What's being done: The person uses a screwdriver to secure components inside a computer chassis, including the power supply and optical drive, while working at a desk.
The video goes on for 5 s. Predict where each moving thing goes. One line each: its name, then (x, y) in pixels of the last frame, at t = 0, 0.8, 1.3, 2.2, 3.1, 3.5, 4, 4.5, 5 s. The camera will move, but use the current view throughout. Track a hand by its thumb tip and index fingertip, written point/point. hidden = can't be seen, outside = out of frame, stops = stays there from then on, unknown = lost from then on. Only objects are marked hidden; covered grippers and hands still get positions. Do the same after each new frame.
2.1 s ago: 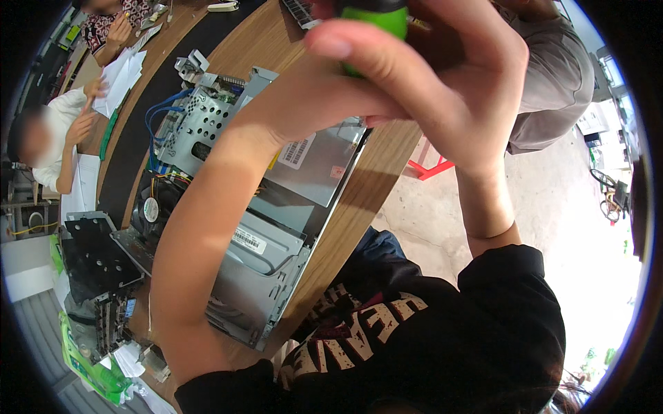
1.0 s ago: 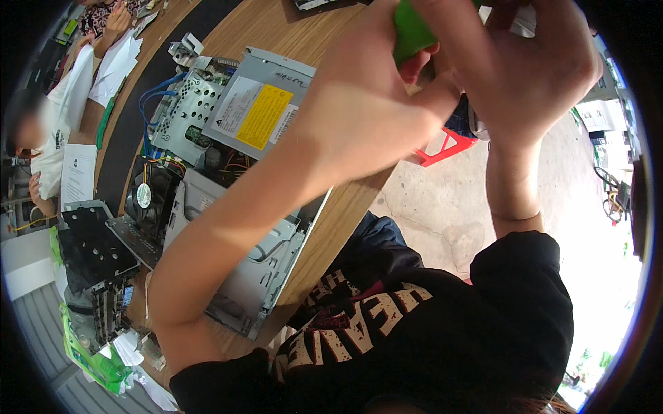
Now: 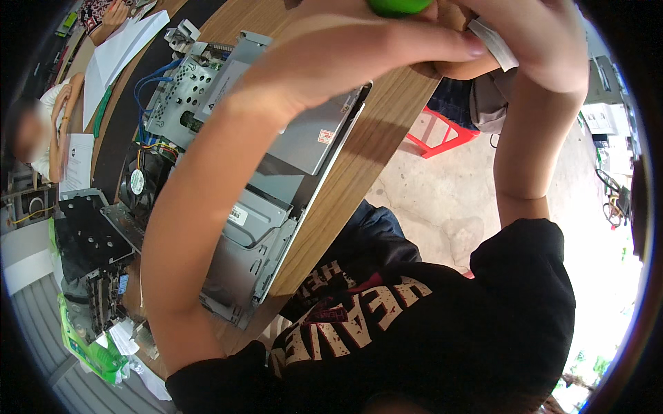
green-handled screwdriver: (399, 6) outside (371, 7) (381, 4) (372, 24) (356, 17) (423, 6) (433, 11) (408, 193)
left hand: (496, 64)/outside (392, 79)/(362, 43) (396, 18)/(377, 6) (390, 69)/(350, 58) (412, 28)/(386, 25) (402, 43)/(361, 45) (436, 95)/(437, 78) (114, 224)/(114, 202) (152, 281)/(145, 274)

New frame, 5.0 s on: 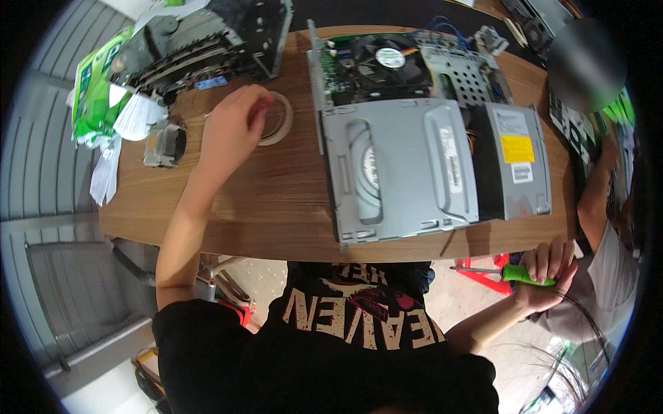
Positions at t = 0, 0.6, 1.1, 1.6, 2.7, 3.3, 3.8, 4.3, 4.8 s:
green-handled screwdriver: (513, 273) (513, 265) (553, 265) (545, 249) (533, 247) (535, 260) (576, 278) (577, 90) hidden
left hand: (262, 111)/(266, 99) (249, 116)/(253, 105) (460, 100)/(470, 83) (527, 125)/(535, 116) (530, 122)/(545, 127) (524, 119)/(532, 117) (520, 131)/(531, 129) (519, 175)/(535, 142) (521, 182)/(534, 147)
right hand: (577, 266)/(562, 272) (571, 256)/(558, 263) (582, 253)/(565, 243) (573, 244)/(554, 241) (562, 234)/(546, 235) (569, 251)/(555, 251) unknown

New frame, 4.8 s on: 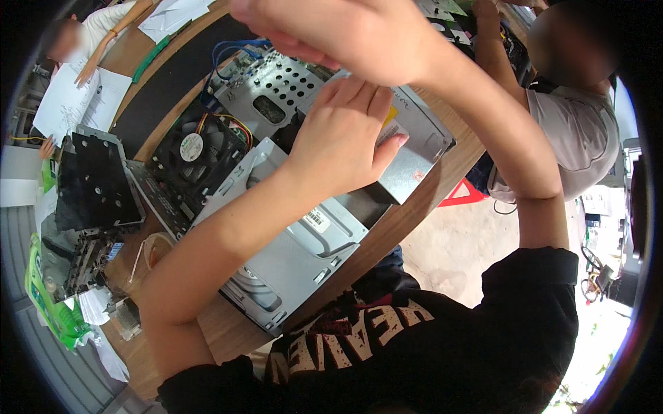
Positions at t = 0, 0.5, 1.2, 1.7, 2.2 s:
green-handled screwdriver: hidden hidden (359, 43) (376, 48) (426, 32)
left hand: (398, 139)/(387, 93) (395, 136)/(388, 88) (397, 136)/(388, 95) (396, 133)/(386, 94) (384, 126)/(381, 91)
right hand: (238, 10)/(283, 38) (259, 14)/(297, 51) outside outside/(334, 1) unknown

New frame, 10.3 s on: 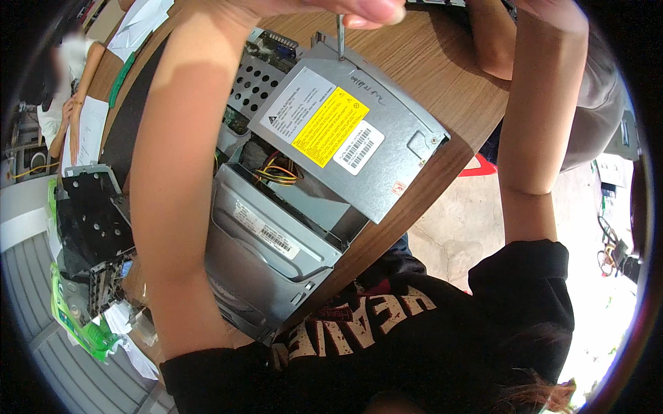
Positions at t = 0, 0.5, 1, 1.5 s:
green-handled screwdriver: (341, 26) (349, 46) (347, 41) (346, 36)
left hand: (377, 2)/outside (371, 40)/outside outside outside

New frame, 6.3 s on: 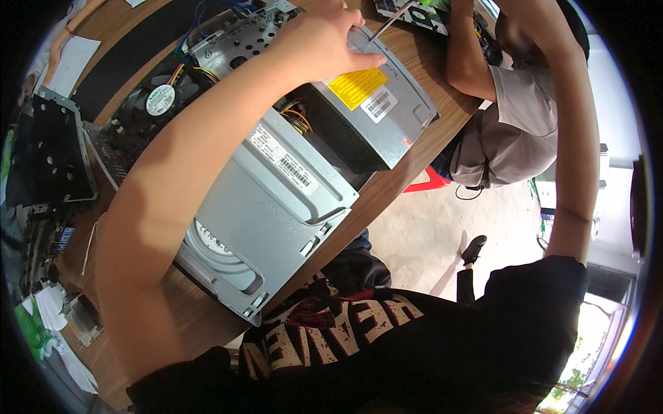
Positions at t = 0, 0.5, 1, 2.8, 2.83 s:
green-handled screwdriver: hidden (406, 12) (440, 6) (374, 36) (374, 37)
left hand: (373, 63)/(350, 30) (381, 64)/(349, 8) (386, 71)/(357, 27) (381, 68)/(349, 20) (381, 68)/(349, 21)

